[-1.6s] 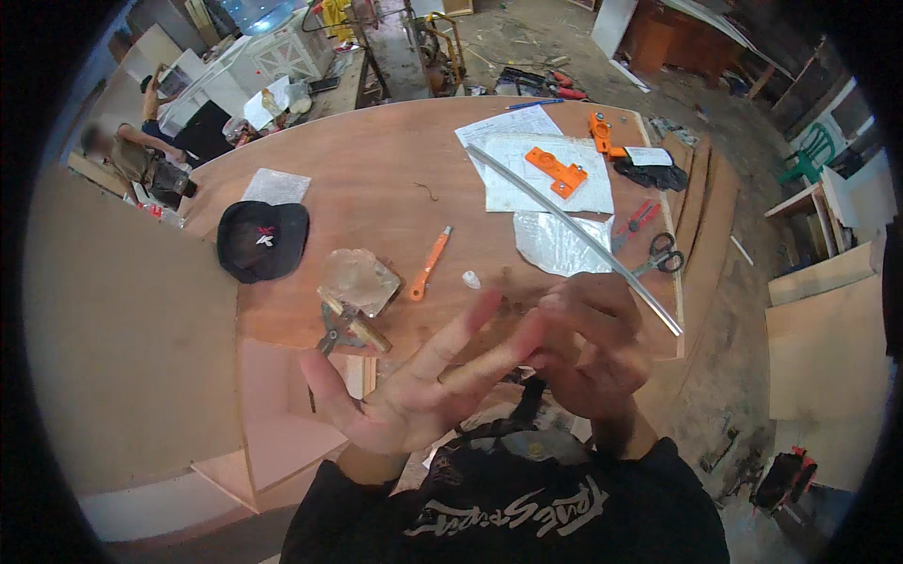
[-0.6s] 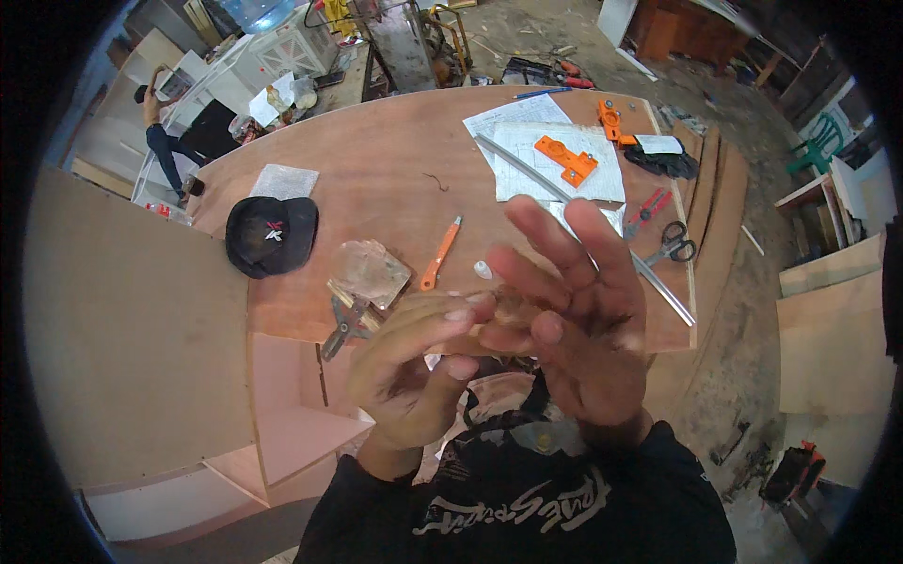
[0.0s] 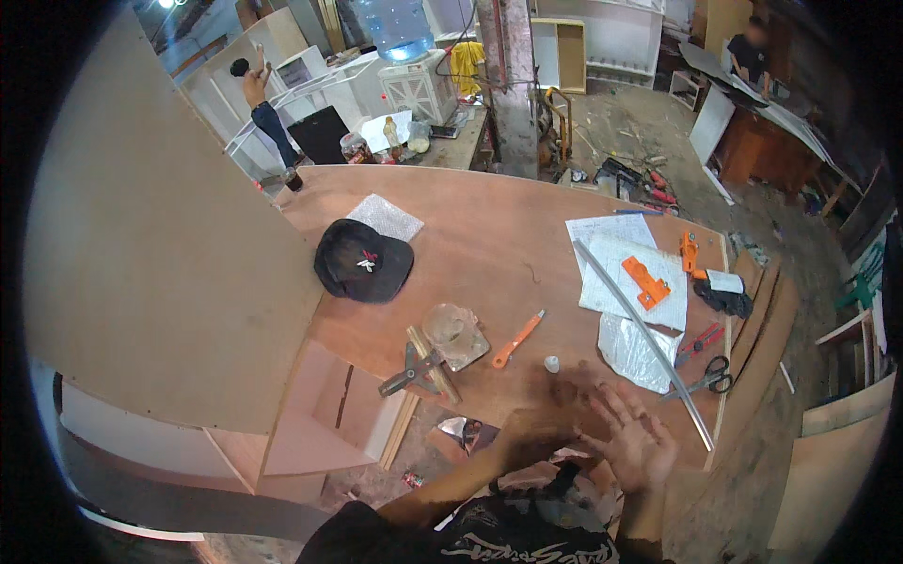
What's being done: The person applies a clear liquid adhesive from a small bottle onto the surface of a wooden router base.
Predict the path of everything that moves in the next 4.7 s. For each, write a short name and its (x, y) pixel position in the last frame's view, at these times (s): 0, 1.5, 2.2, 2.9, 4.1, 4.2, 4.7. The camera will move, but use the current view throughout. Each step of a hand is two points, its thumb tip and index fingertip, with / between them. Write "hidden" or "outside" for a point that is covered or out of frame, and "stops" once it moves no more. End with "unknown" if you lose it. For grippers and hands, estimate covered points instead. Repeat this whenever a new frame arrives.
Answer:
left hand: (564, 441)/(570, 432) (572, 417)/(581, 413) (619, 501)/(647, 380) outside/(674, 475) (626, 457)/(652, 434) (622, 456)/(646, 435) (600, 481)/(609, 444)
right hand: (653, 417)/(621, 386) (604, 421)/(592, 406) (634, 512)/(681, 377) (773, 477)/(759, 355) (740, 450)/(687, 365) (730, 446)/(676, 371) (654, 471)/(632, 410)

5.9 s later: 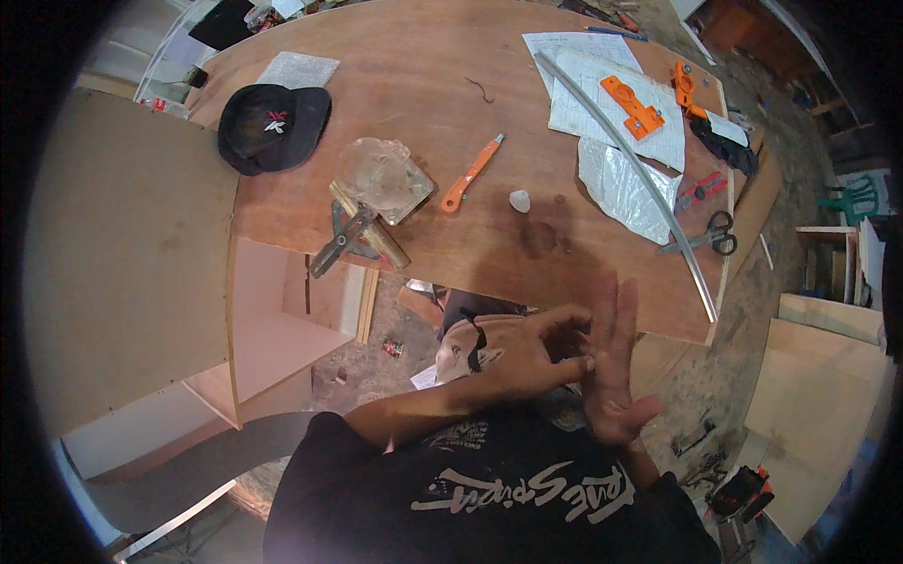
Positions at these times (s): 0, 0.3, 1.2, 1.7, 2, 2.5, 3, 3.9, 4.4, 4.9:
clear plastic router base with wooden guide: (381, 188) (381, 188) (381, 188) (381, 188) (381, 188) (381, 188) (381, 188) (381, 188) (364, 195) (293, 239)
small white glue bottle: (519, 200) (519, 200) (519, 200) (519, 200) (519, 200) (519, 200) (519, 200) (520, 202) (479, 166) (268, 192)
left hand: (589, 369)/(594, 324) (595, 371)/(587, 333) (576, 350)/(572, 280) unknown
right hand: (677, 410)/(626, 281) (686, 423)/(637, 282) (734, 351)/(670, 216) (691, 325)/(672, 226) (679, 326)/(678, 235) (655, 304)/(658, 219) (656, 301)/(658, 221) (517, 215)/(530, 191) (481, 186)/(482, 148) (335, 232)/(332, 173)

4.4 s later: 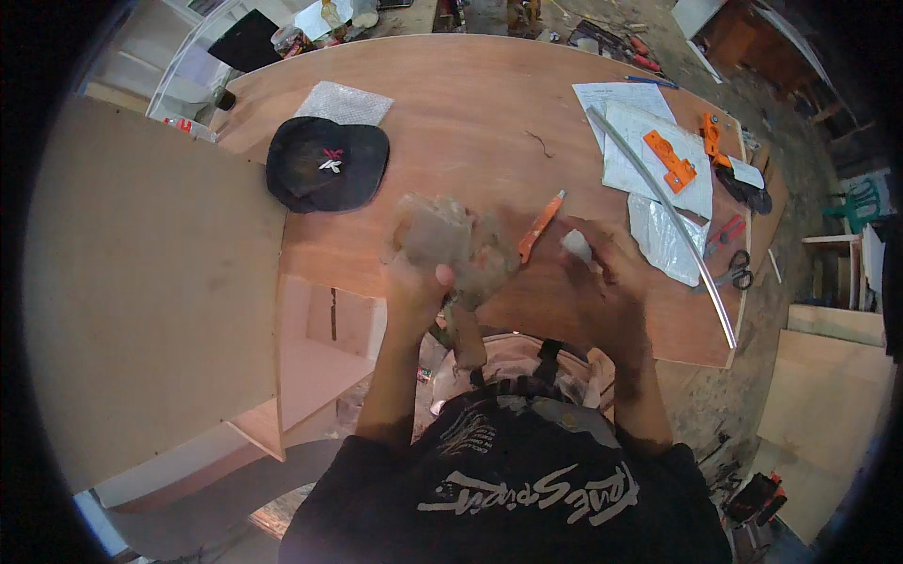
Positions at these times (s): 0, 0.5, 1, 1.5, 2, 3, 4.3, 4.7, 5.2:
clear plastic router base with wooden guide: (451, 254) (404, 307) (400, 314) (403, 311) (392, 302) (382, 312) (406, 311) (394, 298) (398, 310)
small white glue bottle: (578, 247) (456, 294) (376, 302) (377, 299) (380, 296) (400, 318) (390, 318) (525, 290) (642, 286)
left hand: (445, 272)/(427, 213) (324, 345)/(432, 241) (337, 351)/(415, 266) (359, 347)/(416, 268) (339, 331)/(406, 253) (309, 328)/(397, 248) (351, 333)/(412, 259) (335, 322)/(400, 242) (342, 339)/(416, 259)
right hand: (568, 256)/(570, 222) (490, 318)/(508, 278) (411, 334)/(434, 274) (416, 319)/(433, 270) (413, 314)/(427, 271) (427, 337)/(455, 291) (425, 331)/(442, 294) (542, 296)/(562, 268) (649, 294)/(650, 288)

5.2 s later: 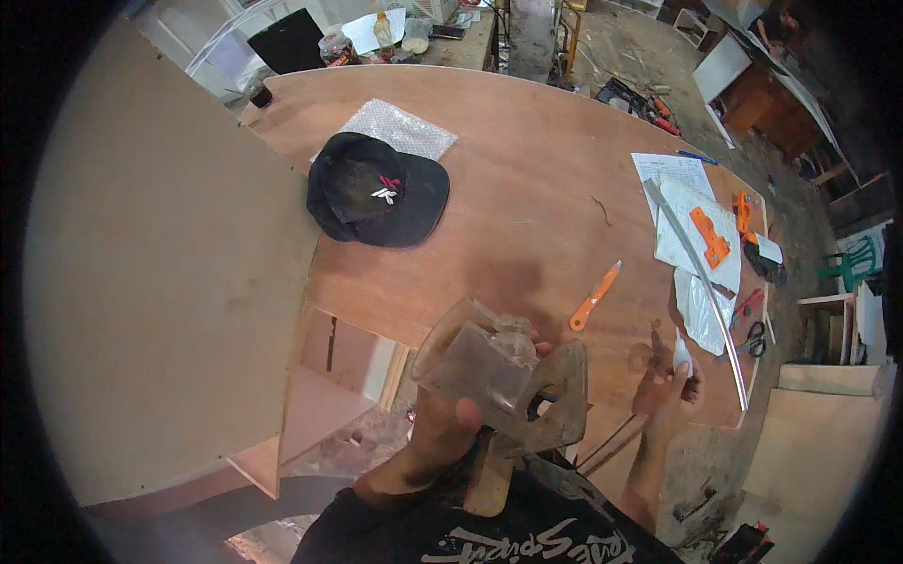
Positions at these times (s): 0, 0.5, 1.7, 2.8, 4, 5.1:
clear plastic router base with wooden guide: (501, 378) (498, 377) (511, 360) (488, 336) (482, 284) (491, 310)
left hand: (462, 414)/(510, 321) (458, 405)/(504, 322) (462, 410)/(519, 288) (378, 372)/(511, 262) (411, 298)/(477, 212) (393, 323)/(505, 226)

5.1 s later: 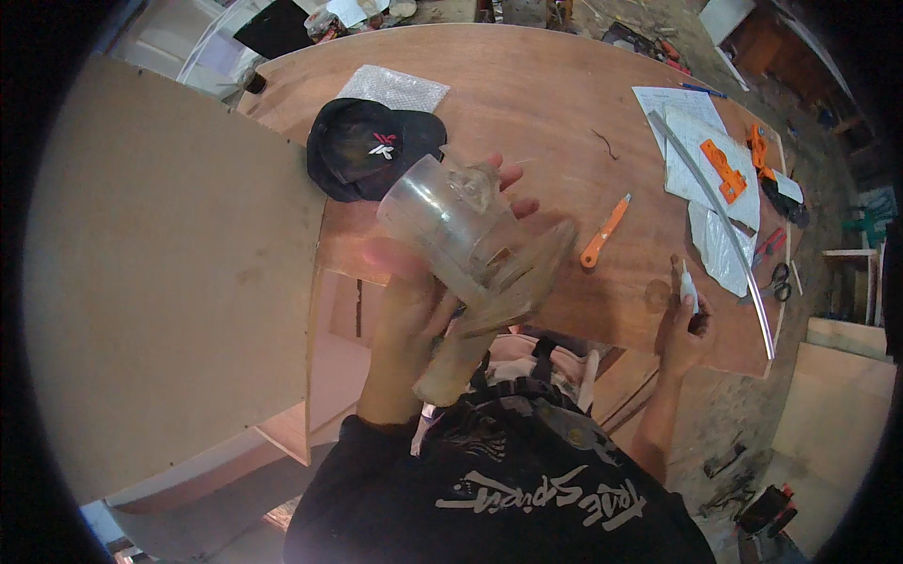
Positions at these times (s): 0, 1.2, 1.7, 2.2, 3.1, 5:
clear plastic router base with wooden guide: (468, 243) (489, 260) (493, 311) (488, 266) (493, 269) (503, 277)
left hand: (359, 259)/(484, 163) (415, 270)/(501, 172) (360, 363)/(525, 214) (388, 277)/(515, 182) (409, 259)/(510, 176) (401, 304)/(518, 195)

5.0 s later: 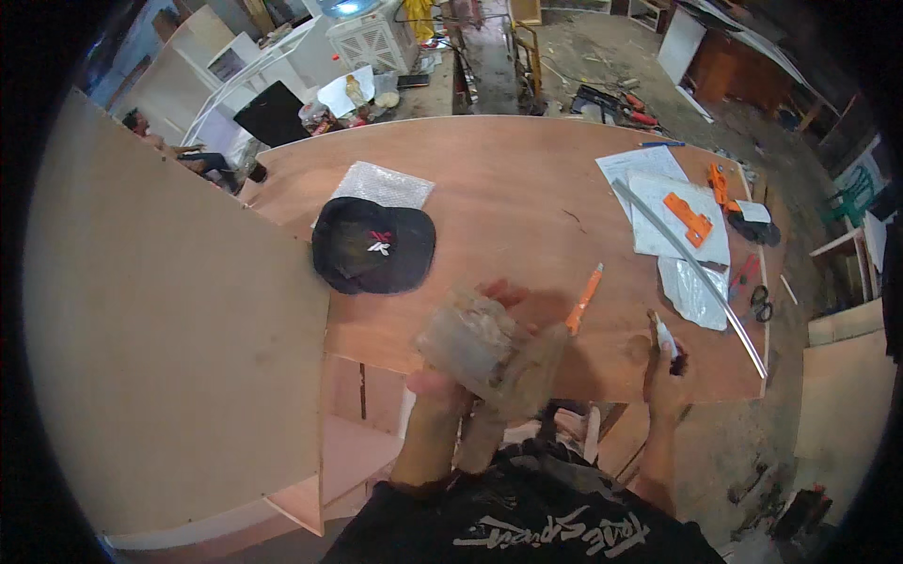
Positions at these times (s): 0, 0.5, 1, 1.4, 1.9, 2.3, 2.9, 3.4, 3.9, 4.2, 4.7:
clear plastic router base with wooden guide: (488, 352) (489, 355) (495, 394) (498, 408) (477, 405) (480, 404) (479, 404) (502, 361) (520, 335) (510, 328) (502, 353)
left hand: (407, 380)/(497, 282) (412, 381)/(497, 282) (397, 461)/(505, 307) (373, 479)/(516, 307) (367, 432)/(534, 320) (370, 416)/(525, 321) (367, 409)/(527, 329) (458, 377)/(509, 279) (496, 328)/(516, 302) (475, 334)/(518, 285) (430, 387)/(512, 281)

